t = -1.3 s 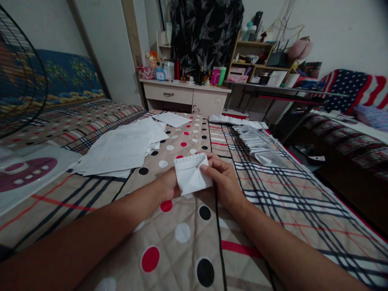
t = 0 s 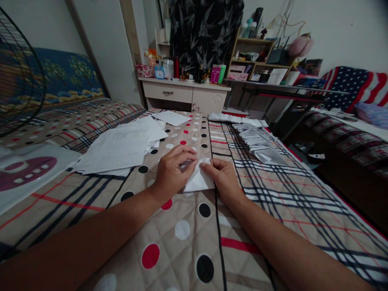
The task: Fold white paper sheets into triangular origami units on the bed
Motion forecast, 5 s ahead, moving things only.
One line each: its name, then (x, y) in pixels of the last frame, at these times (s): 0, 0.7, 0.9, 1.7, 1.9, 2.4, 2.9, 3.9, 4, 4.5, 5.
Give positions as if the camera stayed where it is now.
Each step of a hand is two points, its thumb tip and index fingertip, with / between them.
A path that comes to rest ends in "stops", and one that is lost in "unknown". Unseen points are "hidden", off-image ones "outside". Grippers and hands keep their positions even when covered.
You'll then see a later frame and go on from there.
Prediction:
folded white paper: (199, 178) (197, 173) (197, 174) (195, 177) (197, 177) (197, 177) (194, 174) (195, 175) (195, 175) (197, 175) (201, 165)
left hand: (196, 162)/(201, 163) (199, 162)/(197, 155) (197, 159)/(195, 157) (204, 168)/(199, 163) (204, 167)/(199, 160) (204, 168)/(202, 158) (200, 163)/(198, 158) (204, 164)/(200, 160) (204, 164)/(200, 160) (206, 169)/(202, 155) (205, 166)/(204, 170)
right hand: (200, 164)/(210, 175) (204, 159)/(205, 171) (207, 160)/(203, 172) (205, 163)/(204, 174) (207, 162)/(205, 172) (205, 162)/(205, 168) (205, 163)/(203, 165) (206, 162)/(204, 166) (206, 162)/(203, 167) (208, 160)/(210, 166) (215, 155)/(216, 161)

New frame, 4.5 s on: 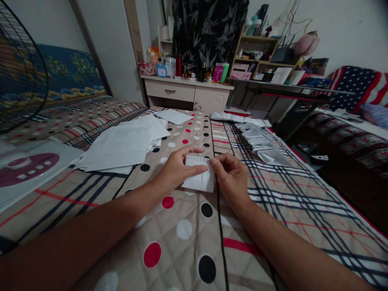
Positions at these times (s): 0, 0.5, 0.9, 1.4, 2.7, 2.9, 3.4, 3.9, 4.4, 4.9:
folded white paper: (199, 175) (204, 165) (209, 165) (212, 165) (199, 181) (199, 181) (195, 196) (203, 180) (205, 169) (202, 177)
left hand: (209, 169)/(204, 154) (208, 166)/(206, 170) (208, 170)/(197, 180) (211, 176)/(191, 189) (201, 163)/(190, 175) (203, 164)/(192, 176) (203, 171)/(191, 180) (210, 169)/(199, 180) (215, 184)/(206, 187) (211, 172)/(203, 175)
right hand: (211, 159)/(213, 166) (218, 155)/(219, 161) (223, 153)/(223, 159) (225, 153)/(225, 158) (200, 169)/(205, 178) (202, 168)/(209, 181) (195, 181)/(202, 189) (204, 164)/(210, 176) (214, 158)/(216, 173) (209, 162)/(214, 177)

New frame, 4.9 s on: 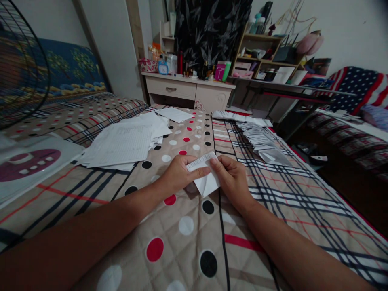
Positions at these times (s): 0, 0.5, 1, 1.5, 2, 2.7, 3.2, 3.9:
folded white paper: (204, 175) (199, 164) (200, 168) (200, 168) (201, 170) stops
left hand: (213, 170)/(205, 173) (195, 156)/(196, 165) (195, 170)/(192, 159) (194, 169)/(195, 157) (197, 171)/(199, 162) (192, 169)/(197, 174) (191, 170)/(196, 176) (190, 172)/(195, 181)
right hand: (211, 160)/(216, 175) (206, 164)/(207, 162) (207, 170)/(211, 164) (207, 170)/(210, 163) (206, 171)/(207, 166) (214, 173)/(205, 177) (213, 173)/(205, 180) (214, 175)/(205, 183)

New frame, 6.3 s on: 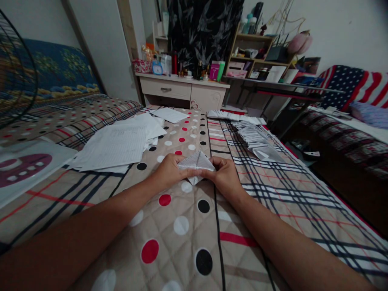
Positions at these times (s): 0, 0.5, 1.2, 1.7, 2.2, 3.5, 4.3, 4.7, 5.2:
folded white paper: (197, 166) (195, 166) (202, 162) (208, 153) (197, 172) (196, 174) (195, 177) (194, 176) (195, 181)
left hand: (201, 174)/(192, 174) (196, 161)/(192, 171) (196, 160)/(190, 175) (197, 153)/(189, 180) (207, 172)/(210, 191) (193, 172)/(193, 167) (190, 172)/(194, 170) (191, 175)/(193, 169) (187, 173)/(191, 179)
right hand: (195, 171)/(205, 172) (201, 164)/(202, 171) (211, 155)/(210, 157) (229, 145)/(214, 147) (203, 158)/(199, 167) (200, 170)/(201, 167) (205, 174)/(197, 173) (202, 172)/(199, 171) (207, 177)/(198, 181)

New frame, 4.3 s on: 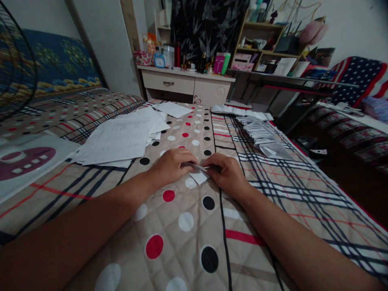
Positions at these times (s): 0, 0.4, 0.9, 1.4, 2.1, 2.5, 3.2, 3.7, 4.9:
left hand: (195, 168)/(198, 166) (196, 171)/(198, 165) (192, 168)/(195, 175) (191, 166)/(196, 165) (193, 166)/(200, 158) (193, 166)/(202, 157) (194, 169)/(199, 166) (191, 159)/(196, 166) (190, 169)/(198, 176)
right hand: (210, 170)/(202, 169) (207, 168)/(204, 167) (212, 173)/(202, 177) (210, 169)/(211, 169) (213, 168)/(207, 157) (214, 168)/(207, 158) (209, 174)/(205, 168) (214, 166)/(208, 152) (216, 174)/(205, 178)

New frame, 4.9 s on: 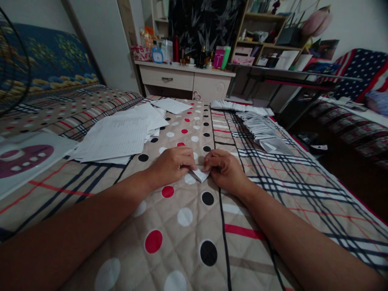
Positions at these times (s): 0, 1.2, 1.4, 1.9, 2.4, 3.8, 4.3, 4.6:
folded white paper: (201, 173) (199, 174) (197, 170) (201, 164) (196, 160) (200, 164) stops
left hand: (190, 165)/(197, 172) (193, 174)/(193, 175) (200, 174)/(196, 167) (199, 166)/(194, 162) (201, 164)/(194, 160) (197, 158)/(200, 161) (199, 162)/(199, 164) (189, 158)/(195, 160)
right hand: (215, 170)/(204, 174) (210, 175)/(204, 178) (206, 175)/(205, 175) (202, 170)/(204, 166) (206, 158)/(201, 160) (207, 161)/(205, 164) (203, 161)/(203, 164) (209, 157)/(207, 160)

